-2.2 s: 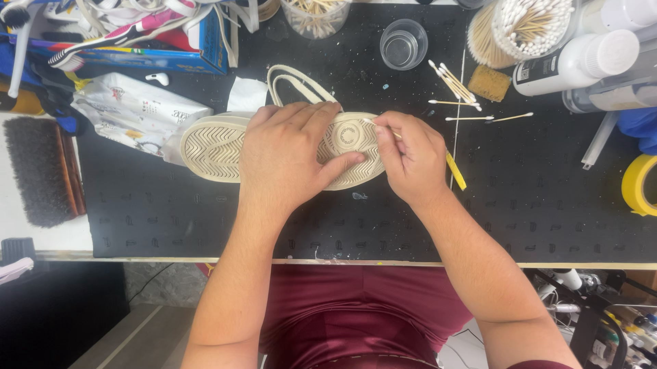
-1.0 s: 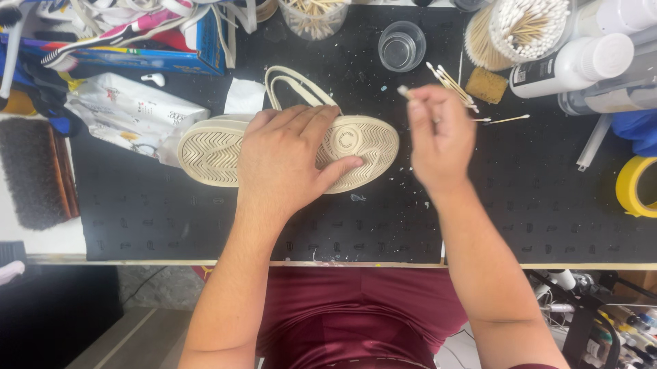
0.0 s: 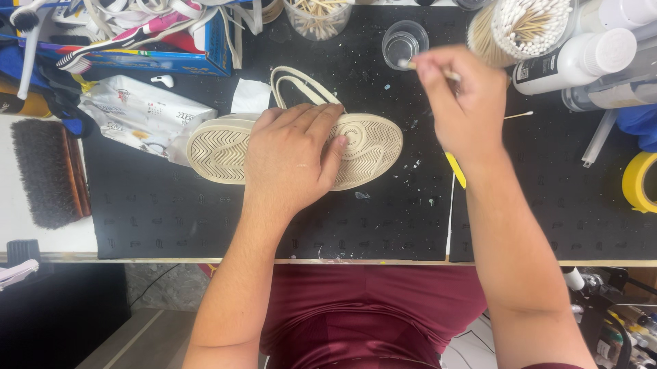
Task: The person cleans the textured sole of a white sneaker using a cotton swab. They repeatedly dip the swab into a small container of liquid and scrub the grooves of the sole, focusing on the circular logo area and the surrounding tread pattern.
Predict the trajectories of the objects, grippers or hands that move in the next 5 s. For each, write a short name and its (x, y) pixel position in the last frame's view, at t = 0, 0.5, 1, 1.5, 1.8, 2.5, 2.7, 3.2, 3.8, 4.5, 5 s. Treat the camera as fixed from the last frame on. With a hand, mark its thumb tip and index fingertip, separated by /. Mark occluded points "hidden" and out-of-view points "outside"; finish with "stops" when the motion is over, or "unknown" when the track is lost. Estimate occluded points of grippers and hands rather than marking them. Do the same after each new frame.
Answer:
wooden cotton swab: (431, 69) (401, 126) (397, 130) (393, 137) (399, 132) (396, 130) (395, 131) (395, 128) (391, 137) (390, 131) (427, 102)
left hand: (342, 136)/(336, 106) (342, 128)/(339, 105) (340, 123)/(338, 107) (339, 122)/(339, 107) (340, 124)/(338, 106) (340, 124)/(338, 106) stops
right hand: (425, 72)/(420, 65) (388, 124)/(391, 116) (381, 127)/(384, 123) (381, 128)/(383, 125) (379, 128)/(384, 125) (381, 127)/(386, 123) (382, 126)/(386, 123) (381, 129)/(382, 124) (378, 135)/(379, 127) (378, 133)/(380, 126) (420, 100)/(419, 95)

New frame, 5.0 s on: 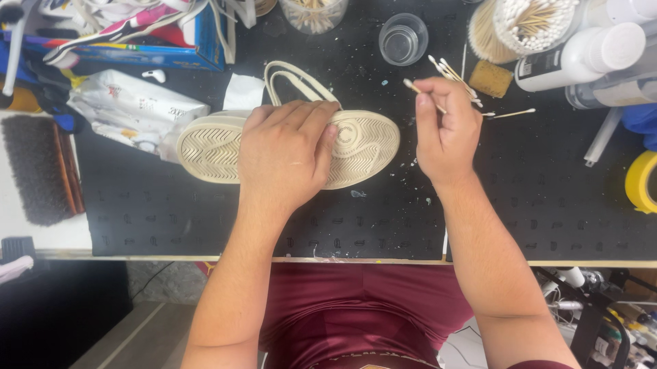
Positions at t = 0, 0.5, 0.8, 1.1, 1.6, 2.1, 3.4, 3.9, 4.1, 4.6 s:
wooden cotton swab: (427, 97) (424, 49) (420, 48) (413, 111) (395, 133) (392, 138) (384, 143) (388, 140) (389, 140) (394, 136)
right hand: (420, 95)/(418, 90) (414, 46)/(417, 47) (412, 43)/(412, 43) (414, 105)/(404, 102) (381, 131)/(382, 125) (380, 130)/(383, 128) stops

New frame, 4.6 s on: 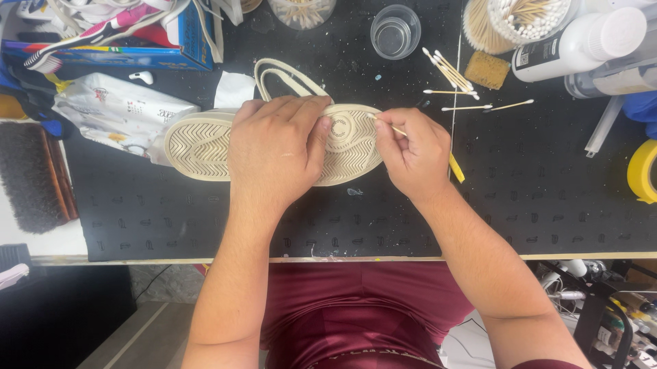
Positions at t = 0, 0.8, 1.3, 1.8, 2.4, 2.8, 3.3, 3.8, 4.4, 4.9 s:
wooden cotton swab: (392, 127) (389, 132) (393, 129) (392, 127) (420, 34) (426, 34) (407, 116) (391, 128) stops
right hand: (377, 124)/(380, 121) (378, 124)/(380, 122) (376, 124)/(379, 122) (378, 123)/(380, 121) (416, 36)/(421, 38) (419, 41)/(421, 44) (398, 112)/(398, 108) (377, 123)/(383, 120) stops

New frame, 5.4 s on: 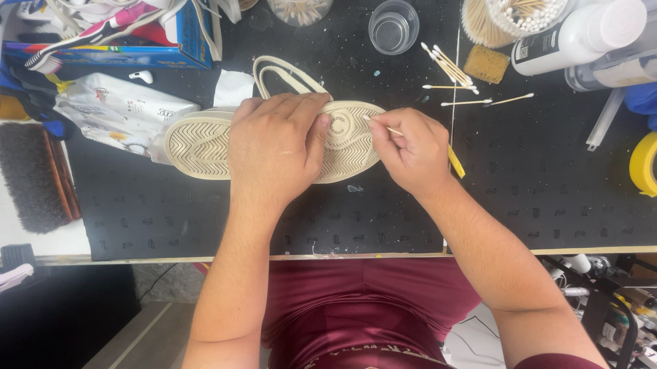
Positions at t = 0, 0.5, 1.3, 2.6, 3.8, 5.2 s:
wooden cotton swab: (388, 128) (393, 125) (396, 122) (412, 118) (422, 76) (390, 131)
right hand: (376, 119)/(381, 119) (379, 117)/(386, 116) (378, 119)/(384, 120) (395, 112)/(397, 108) (426, 79)/(434, 78) (380, 125)/(383, 118)

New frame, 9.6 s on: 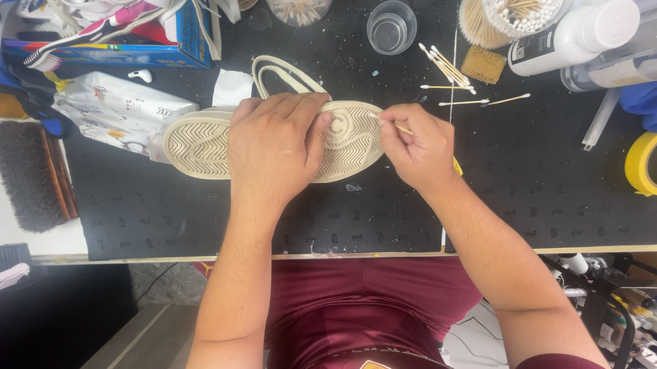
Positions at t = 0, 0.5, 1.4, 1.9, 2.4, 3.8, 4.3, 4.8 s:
wooden cotton swab: (393, 125) (393, 124) (395, 122) (394, 128) (417, 54) (407, 109) (400, 110) (400, 109)
left hand: (327, 111)/(322, 98) (327, 110)/(322, 97) (326, 110)/(321, 99) (326, 110)/(321, 98) (327, 110)/(322, 97) (334, 95)/(320, 99) stops
right hand: (383, 120)/(385, 116) (382, 120)/(385, 116) (383, 119)/(384, 115) (380, 119)/(385, 116) (410, 53)/(414, 55) (399, 108)/(395, 101) (385, 109)/(388, 103) (385, 110)/(387, 105)

